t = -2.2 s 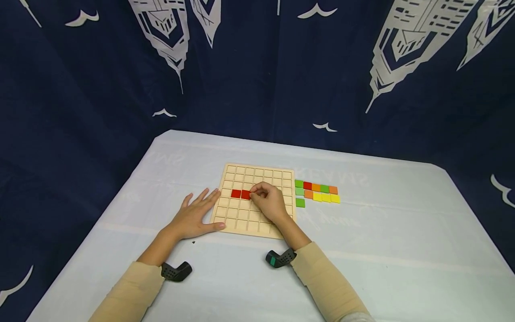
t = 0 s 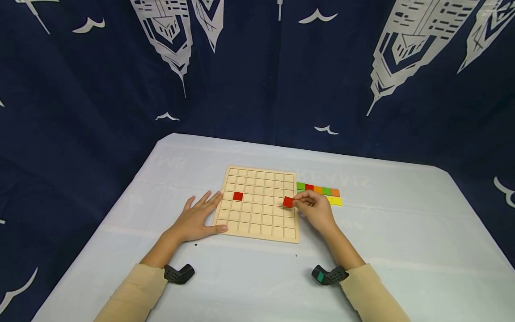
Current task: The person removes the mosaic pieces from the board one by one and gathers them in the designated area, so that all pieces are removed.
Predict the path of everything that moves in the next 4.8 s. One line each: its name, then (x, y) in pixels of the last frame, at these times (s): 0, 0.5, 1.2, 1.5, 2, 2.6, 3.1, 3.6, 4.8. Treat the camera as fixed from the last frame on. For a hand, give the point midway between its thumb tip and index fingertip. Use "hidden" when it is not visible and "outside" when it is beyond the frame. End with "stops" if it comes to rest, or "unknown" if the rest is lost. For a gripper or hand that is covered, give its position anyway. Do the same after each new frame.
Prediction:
red square mosaic tile: (288, 202) (303, 205) (317, 208) (316, 209) stops
right hand: (299, 201) (315, 204) (329, 207) (327, 208) (325, 207) (326, 209) (320, 204) (298, 198) (262, 191)

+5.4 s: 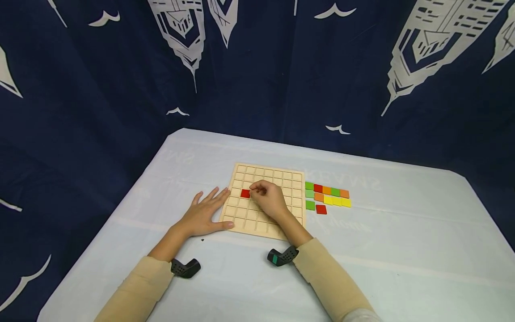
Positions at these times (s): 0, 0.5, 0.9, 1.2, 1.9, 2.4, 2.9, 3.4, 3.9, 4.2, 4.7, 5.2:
red square mosaic tile: (245, 193) (246, 193) (245, 193) (245, 193) (245, 193) (251, 191) (263, 194) (278, 197) (290, 201) (297, 203) (312, 206) (323, 208)
right hand: (256, 191) (253, 192) (253, 194) (254, 192) (254, 191) (261, 190) (273, 191) (287, 195) (301, 199) (309, 201) (324, 203) (336, 206)

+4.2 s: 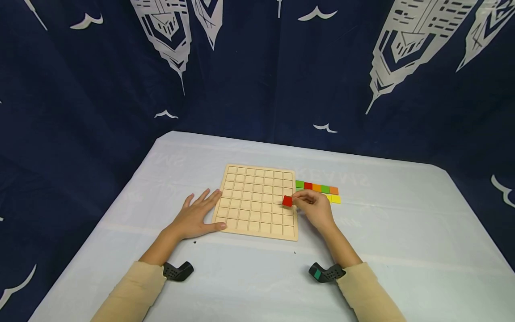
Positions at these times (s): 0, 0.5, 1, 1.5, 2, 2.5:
red square mosaic tile: (287, 201) (302, 204) (312, 206) (323, 207) stops
right hand: (299, 199) (313, 200) (325, 203) (334, 204) stops

